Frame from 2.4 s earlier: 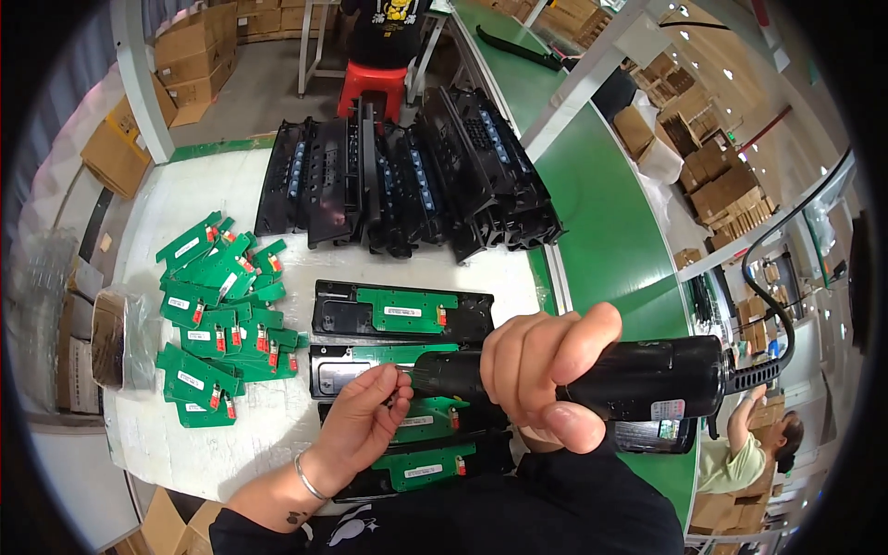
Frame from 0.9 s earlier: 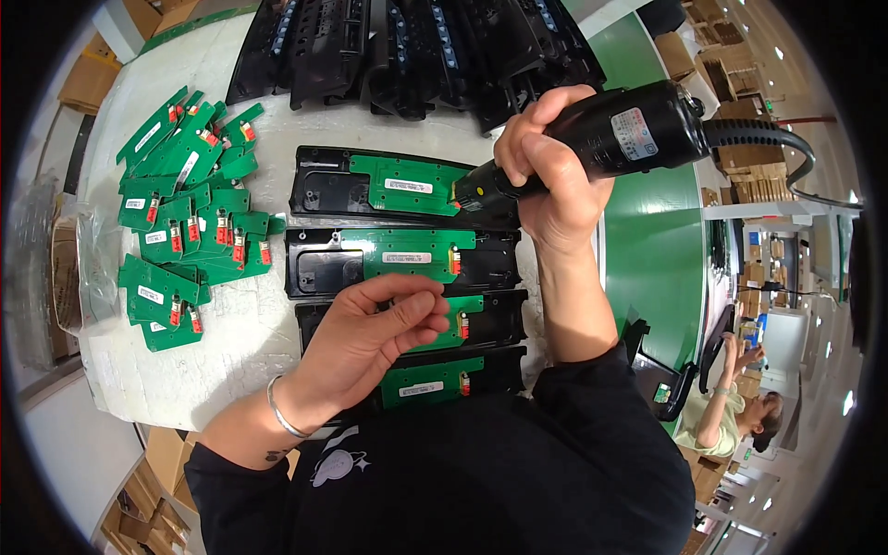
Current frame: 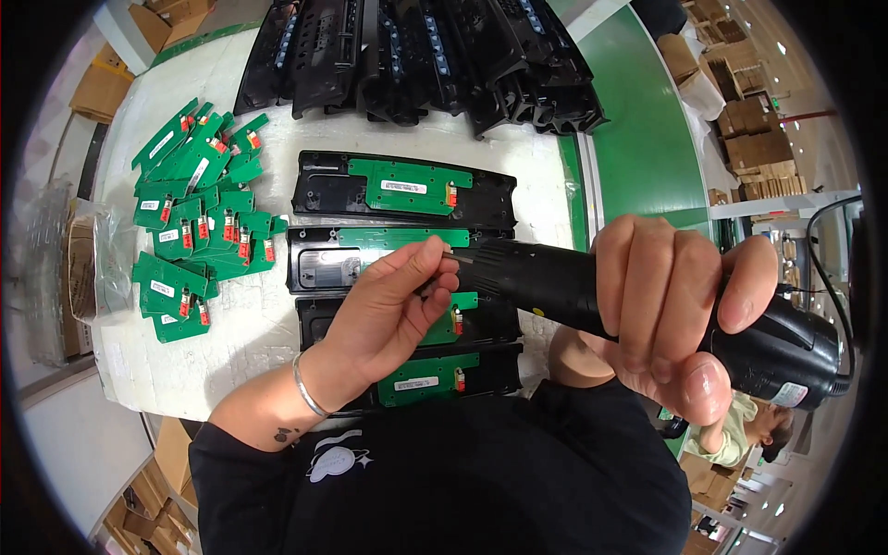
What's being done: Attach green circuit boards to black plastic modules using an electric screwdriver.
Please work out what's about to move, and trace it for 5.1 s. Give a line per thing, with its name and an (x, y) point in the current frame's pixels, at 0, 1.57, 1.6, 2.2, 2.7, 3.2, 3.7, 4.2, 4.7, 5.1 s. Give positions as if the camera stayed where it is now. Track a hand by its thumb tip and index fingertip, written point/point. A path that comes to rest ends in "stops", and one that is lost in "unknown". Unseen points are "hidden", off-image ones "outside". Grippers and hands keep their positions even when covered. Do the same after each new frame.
black electric screwdriver: (645, 305) (641, 340) (632, 344) (557, 192) (538, 189) (604, 358) (555, 176) (525, 171) (608, 209) (644, 378)
handful of small black screws: hidden hidden hidden (413, 357) (412, 350) (412, 343) (412, 336) hidden hidden hidden
left hand: (419, 243)/(442, 250) (414, 273)/(435, 268) (412, 274)/(434, 270) (424, 317)/(457, 318) (421, 315)/(440, 307) (398, 289)/(421, 285) (406, 295)/(443, 298) (415, 320)/(431, 317) (393, 279)/(408, 275) (388, 281)/(404, 285)
right hand: (686, 367)/(739, 307) (673, 413)/(731, 350) (664, 426)/(725, 365) (510, 188)/(521, 146) (461, 205)/(477, 177) (638, 444)/(707, 372) (512, 168)/(516, 125) (472, 181)/(486, 157) (535, 227)/(564, 167) (627, 431)/(687, 361)

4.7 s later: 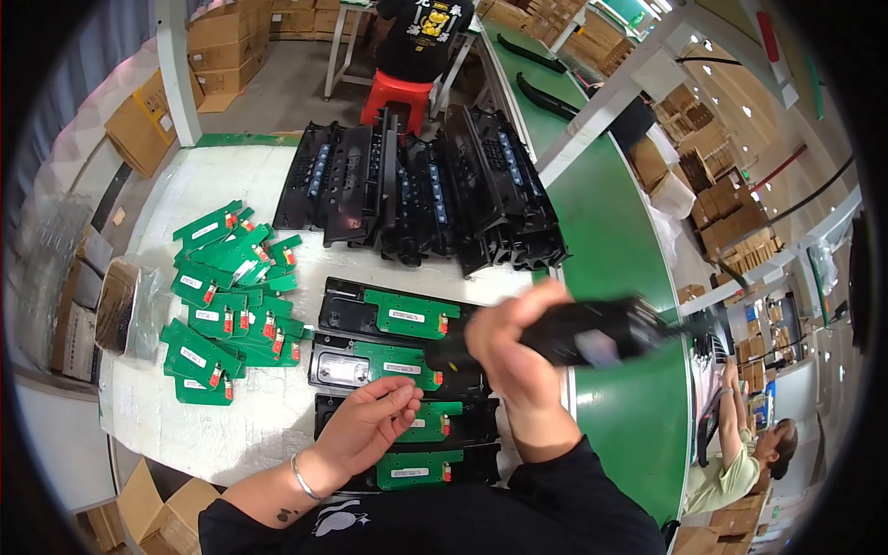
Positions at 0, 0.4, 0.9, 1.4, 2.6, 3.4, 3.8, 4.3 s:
black electric screwdriver: (548, 337) (562, 423) (479, 317) (464, 298) (468, 305) (458, 287) (503, 404) (469, 329)
left hand: (401, 388)/(412, 386) (398, 388)/(411, 392) (404, 407)/(434, 408) (406, 409)/(428, 414) (402, 402)/(415, 395) (393, 398)/(406, 389) (385, 391)/(402, 388) (390, 399)/(419, 395)
right hand: (503, 351)/(522, 314) (557, 453)/(587, 411) (450, 314)/(457, 277) (423, 308)/(424, 279) (445, 304)/(435, 265) (417, 300)/(420, 273) (534, 450)/(568, 399) (445, 327)/(447, 286)

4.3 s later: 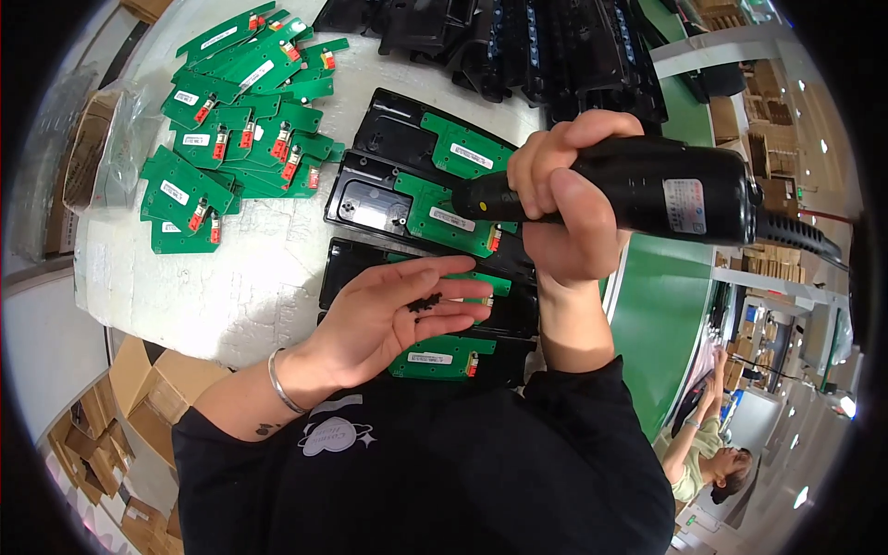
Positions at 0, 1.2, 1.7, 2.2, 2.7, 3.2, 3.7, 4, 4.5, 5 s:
black electric screwdriver: (604, 189) (648, 357) (552, 119) (519, 82) (632, 354) (578, 230) (565, 232) (638, 331) (650, 376) (649, 355)
handful of small black screws: (425, 302) hidden (397, 316) hidden hidden hidden hidden hidden hidden hidden
left hand: (433, 260)/(468, 260) (399, 242)/(431, 252) (401, 274)/(435, 273) (386, 256)/(404, 250) (391, 250)/(422, 253) (403, 295)/(438, 289) (398, 286)/(423, 299) (416, 279)/(433, 278) (435, 285)/(451, 274) (453, 303)/(491, 294)
right hand: (573, 173)/(583, 117) (666, 452)/(738, 378) (486, 106)/(497, 58) (442, 98)/(447, 60) (677, 469)/(755, 399) (526, 221)/(565, 165) (498, 216)/(518, 166) (649, 375)/(710, 313) (679, 467)/(735, 409) (655, 398)/(711, 351)

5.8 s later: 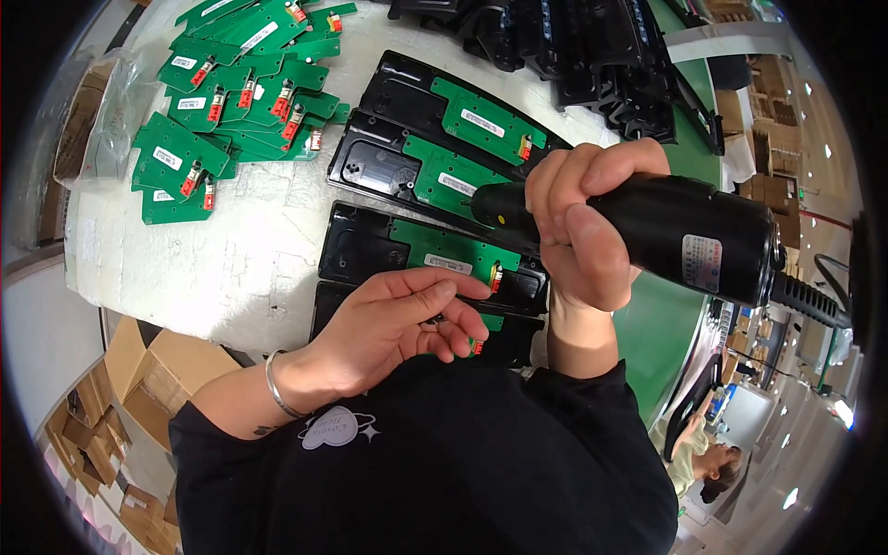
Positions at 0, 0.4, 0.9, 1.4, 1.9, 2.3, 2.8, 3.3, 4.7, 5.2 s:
black electric screwdriver: (624, 225) (636, 212) (603, 173) (684, 332) (694, 344) (695, 335) (659, 244) (655, 236) (677, 194) (706, 236)
handful of small black screws: (433, 321) (423, 326) (400, 299) (422, 300) (445, 301) (464, 301) hidden hidden hidden hidden
left hand: (448, 281)/(482, 292) (439, 283)/(481, 302) (408, 248)/(454, 247) (407, 232)/(434, 215) (426, 241)/(452, 231) (465, 257)/(507, 271) (456, 277)/(480, 287) (468, 274)/(488, 280) (492, 297)/(510, 298) (471, 285)/(486, 278)
right hand: (578, 203)/(596, 162) (598, 198)/(616, 106) (563, 170)/(564, 81) (734, 419)/(800, 341) (731, 428)/(787, 367) (710, 395)/(763, 341) (638, 232)/(665, 192) (612, 214)/(626, 181) (651, 172)/(666, 149) (672, 220)/(688, 195)

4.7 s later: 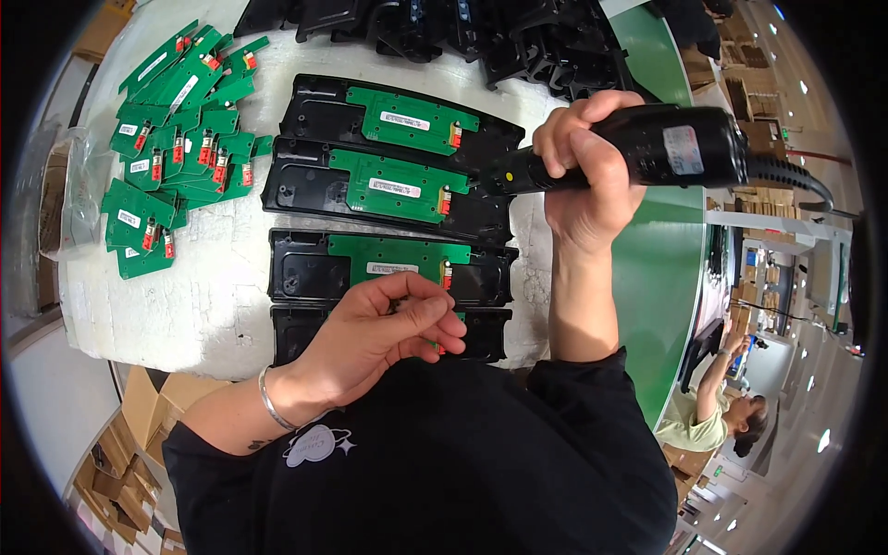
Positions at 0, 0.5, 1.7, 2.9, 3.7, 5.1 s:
black electric screwdriver: (617, 151) (656, 193) (632, 318) (695, 341) (690, 423) (603, 253)
left hand: (431, 303)/(456, 299) (410, 293)/(427, 283) (412, 309)/(445, 306) (417, 266)/(427, 269) (395, 256)/(409, 259) (384, 306)/(407, 294)
right hand: (579, 133)/(593, 103) (602, 183)/(623, 149) (611, 307)/(643, 260) (628, 344)/(669, 316) (638, 451)/(689, 423) (552, 236)/(574, 186)

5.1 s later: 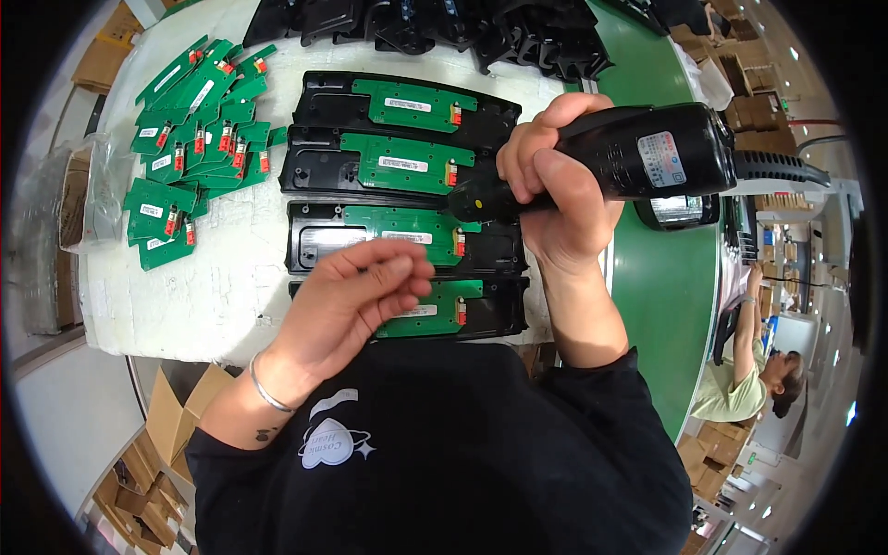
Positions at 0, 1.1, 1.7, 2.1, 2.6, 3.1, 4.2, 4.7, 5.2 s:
black electric screwdriver: (594, 164) (626, 309) (517, 134) (506, 126) (582, 293) (438, 106) (560, 314) (505, 167) (485, 171)
handful of small black screws: hidden hidden (394, 317) (393, 311) (391, 304) (390, 297) hidden (415, 320) hidden
left hand: (398, 260)/(420, 250) (396, 244)/(421, 244) (394, 278)/(428, 280) (390, 273)/(413, 268) (368, 249)/(390, 247) (391, 281)/(426, 265) (353, 251)/(376, 253) (409, 286)/(447, 281) (398, 286)/(428, 277)
right hand: (542, 154)/(553, 108) (682, 423)/(752, 339) (456, 139)/(465, 80) (412, 152)/(416, 95) (661, 426)/(755, 329) (383, 118)/(366, 59) (642, 491)/(753, 371) (475, 168)/(465, 100) (401, 180)/(416, 133)

